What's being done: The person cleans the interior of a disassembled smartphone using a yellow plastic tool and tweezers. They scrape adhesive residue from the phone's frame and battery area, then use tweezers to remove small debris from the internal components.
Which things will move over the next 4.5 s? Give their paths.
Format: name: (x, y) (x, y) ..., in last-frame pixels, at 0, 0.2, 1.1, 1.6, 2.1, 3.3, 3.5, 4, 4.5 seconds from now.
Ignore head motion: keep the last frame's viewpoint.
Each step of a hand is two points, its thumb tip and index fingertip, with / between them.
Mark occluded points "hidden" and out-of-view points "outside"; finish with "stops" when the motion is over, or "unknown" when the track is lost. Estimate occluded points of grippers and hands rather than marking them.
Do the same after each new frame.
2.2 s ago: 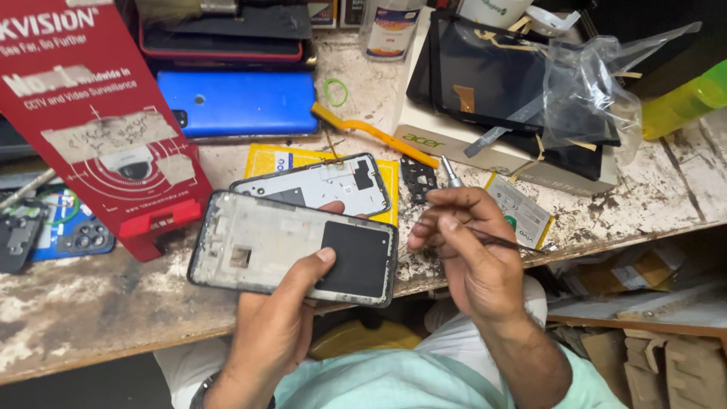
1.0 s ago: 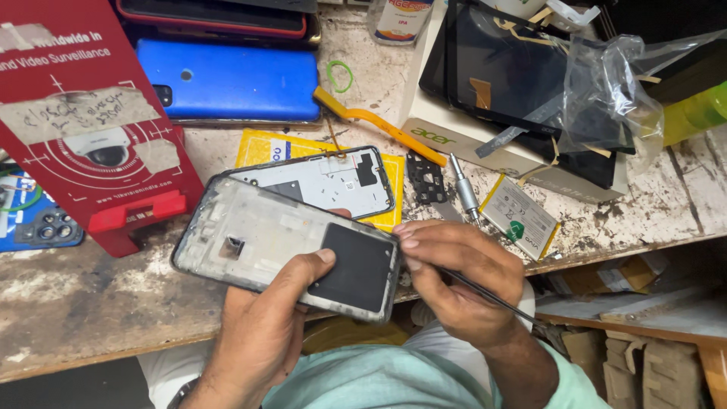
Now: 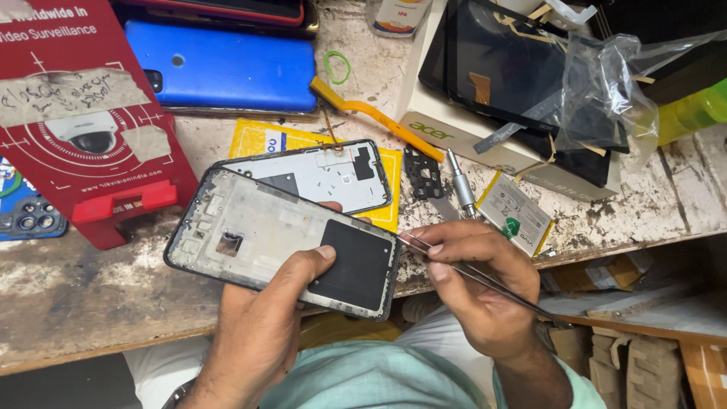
gray smartphone frame with black pad: (282, 243) (284, 245) (286, 245) (283, 247) (290, 250) stops
black tweezers: (483, 279) (484, 284) (484, 283) (476, 293) (481, 293) (467, 289) (451, 281) stops
left hand: (323, 258)/(324, 219) (324, 259)/(326, 219) (326, 260)/(324, 222) (325, 262)/(322, 224) (330, 264)/(328, 225) (334, 269)/(330, 239) (335, 268)/(333, 244) (331, 267)/(331, 248) (333, 266)/(333, 250)
right hand: (437, 267)/(437, 259) (435, 265)/(434, 260) (433, 265)/(434, 262) (424, 265)/(428, 260) (429, 266)/(431, 265) (414, 263)/(416, 260) (407, 263)/(409, 258) stops

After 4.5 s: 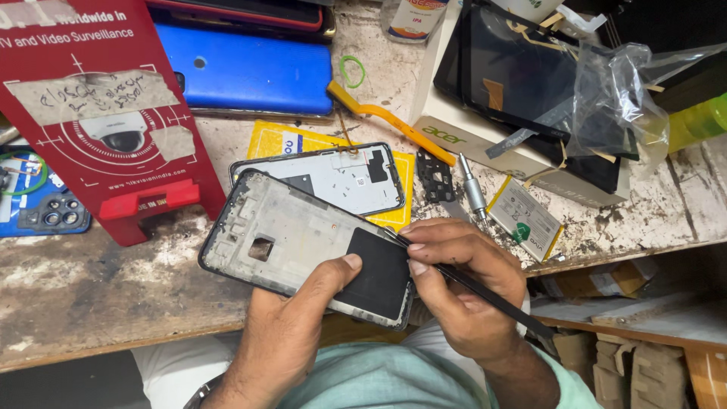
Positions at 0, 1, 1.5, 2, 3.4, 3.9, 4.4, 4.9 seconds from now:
gray smartphone frame with black pad: (308, 250) (304, 249) (308, 247) (310, 253) (319, 248) (323, 251) stops
black tweezers: (469, 282) (456, 275) (450, 273) (459, 265) (454, 297) (438, 287) (459, 297) (452, 296)
left hand: (347, 268)/(346, 251) (344, 268)/(346, 253) (346, 268)/(347, 252) (350, 271)/(347, 250) (347, 263)/(353, 252) (350, 268)/(355, 254) (354, 270)/(360, 260) (355, 269)/(361, 260)
right hand: (418, 261)/(421, 256) (406, 253)/(408, 247) (401, 251)/(404, 245) (415, 247)/(419, 233) (408, 267)/(410, 254) (398, 260)/(401, 247) (412, 265)/(415, 252) (404, 266)/(408, 251)

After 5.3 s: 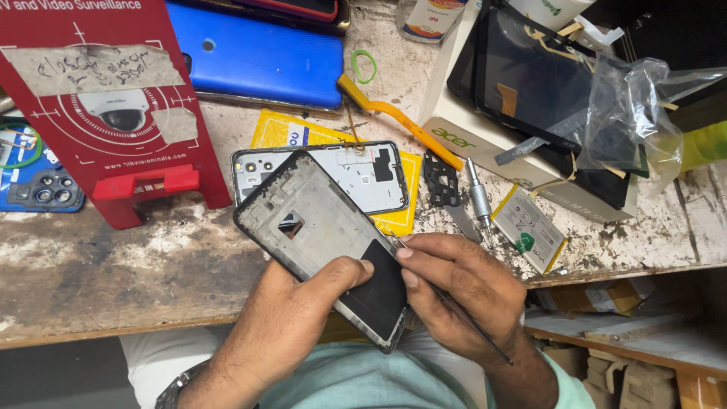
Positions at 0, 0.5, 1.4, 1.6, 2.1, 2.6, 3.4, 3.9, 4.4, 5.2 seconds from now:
gray smartphone frame with black pad: (328, 250) (331, 250) (327, 250) (333, 250) (330, 248) (337, 254) (341, 265) (334, 260) (336, 252) (337, 262)
black tweezers: (453, 301) (445, 297) (444, 300) (432, 279) (442, 288) (420, 268) (424, 228) (452, 236) (464, 243) (441, 231)
left hand: (355, 270)/(362, 259) (357, 274)/(361, 259) (357, 273)/(360, 257) (359, 274)/(361, 254) (359, 273)/(358, 252) (357, 278)/(358, 246) (355, 290)/(363, 275) (350, 272)/(368, 243) (342, 243)/(371, 211) (318, 234)/(335, 214)
right hand: (405, 268)/(411, 252) (397, 260)/(400, 243) (394, 253)/(399, 238) (389, 244)/(393, 228) (384, 241)/(388, 223) (369, 222)/(374, 205) (376, 203)/(377, 190) (421, 216)/(418, 196) (425, 222)/(428, 201) (404, 198)/(399, 183)

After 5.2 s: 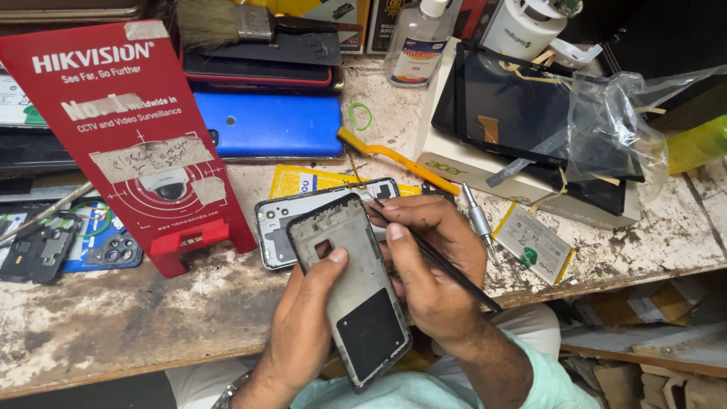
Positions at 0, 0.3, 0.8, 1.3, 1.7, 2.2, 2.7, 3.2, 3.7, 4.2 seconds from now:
gray smartphone frame with black pad: (351, 289) (350, 289) (350, 289) (352, 288) (348, 291) (347, 296) (346, 296) (353, 305) stops
black tweezers: (433, 254) (429, 253) (425, 257) (421, 257) (414, 257) (420, 252) (419, 251) (404, 267) (393, 272) (407, 261)
right hand: (398, 229)/(393, 217) (392, 226)/(388, 215) (388, 232)/(385, 219) (384, 230)/(379, 219) (379, 232)/(379, 220) (379, 233)/(376, 221) (380, 232)/(378, 218) (365, 245)/(363, 234) (355, 250)/(353, 239) (361, 243)/(359, 233)

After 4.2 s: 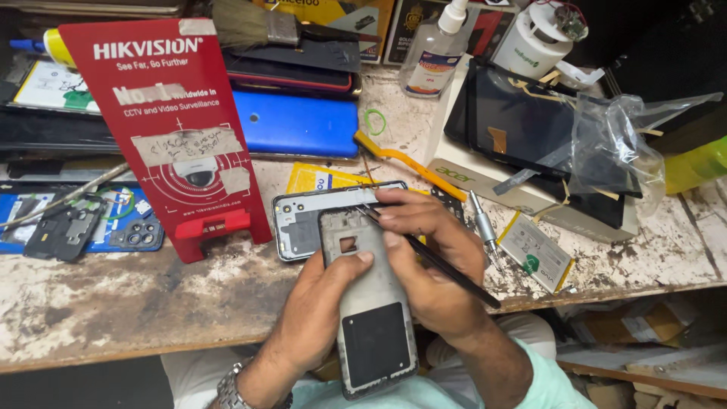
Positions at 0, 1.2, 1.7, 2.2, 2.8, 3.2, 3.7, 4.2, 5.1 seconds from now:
gray smartphone frame with black pad: (368, 299) (371, 303) (372, 303) (374, 304) (375, 305) (374, 307) (371, 308) (375, 308) (369, 264)
black tweezers: (429, 256) (411, 253) (423, 254) (412, 253) (421, 245) (421, 250) (432, 248) (427, 250) (498, 249)
left hand: (358, 264)/(371, 252) (361, 262)/(376, 256) (361, 263)/(375, 254) (363, 266)/(376, 261) (367, 264)/(382, 259) (368, 263)/(386, 258) (372, 268)/(392, 258) (371, 264)/(392, 256) (315, 343)/(377, 234)
right hand: (386, 237)/(386, 227) (373, 239)/(371, 228) (383, 233)/(381, 226) (373, 238)/(372, 230) (375, 235)/(373, 227) (377, 246)/(373, 235) (380, 242)/(378, 234) (382, 242)/(377, 228) (448, 237)/(456, 213)

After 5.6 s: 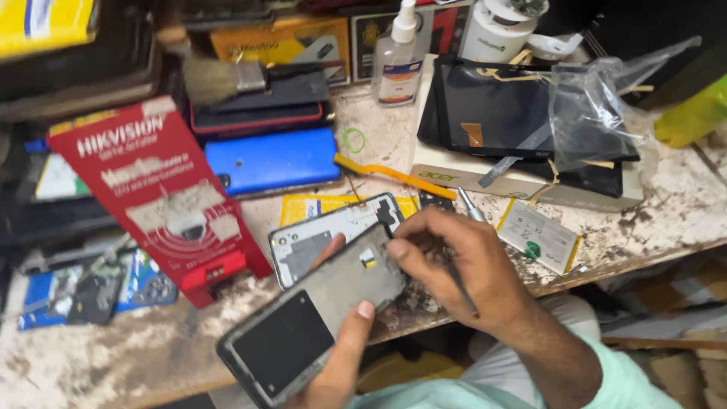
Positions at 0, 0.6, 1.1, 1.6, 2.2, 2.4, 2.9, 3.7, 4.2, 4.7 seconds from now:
gray smartphone frame with black pad: (317, 312) (301, 309) (303, 307) (303, 297) (305, 283) (303, 284) (305, 281) (305, 281) (309, 284) (317, 280)
black tweezers: (451, 268) (422, 255) (440, 254) (459, 275) (444, 255) (453, 258) (455, 254) (449, 252) (444, 255) (422, 263)
left hand: (363, 309)/(333, 244) (351, 299)/(326, 235) (356, 299)/(328, 238) (350, 294)/(332, 235) (344, 293)/(365, 269) (343, 293)/(365, 269) (344, 291)/(365, 268) (342, 294)/(366, 271) (344, 298)/(367, 270) (347, 298)/(371, 286)
right hand: (397, 249)/(401, 240) (391, 241)/(400, 234) (388, 246)/(397, 235) (426, 250)/(414, 227) (411, 243)/(409, 226) (414, 244)/(410, 234) (415, 244)/(413, 232) (406, 246)/(404, 237) (398, 250)/(398, 242) (382, 253)/(380, 244)

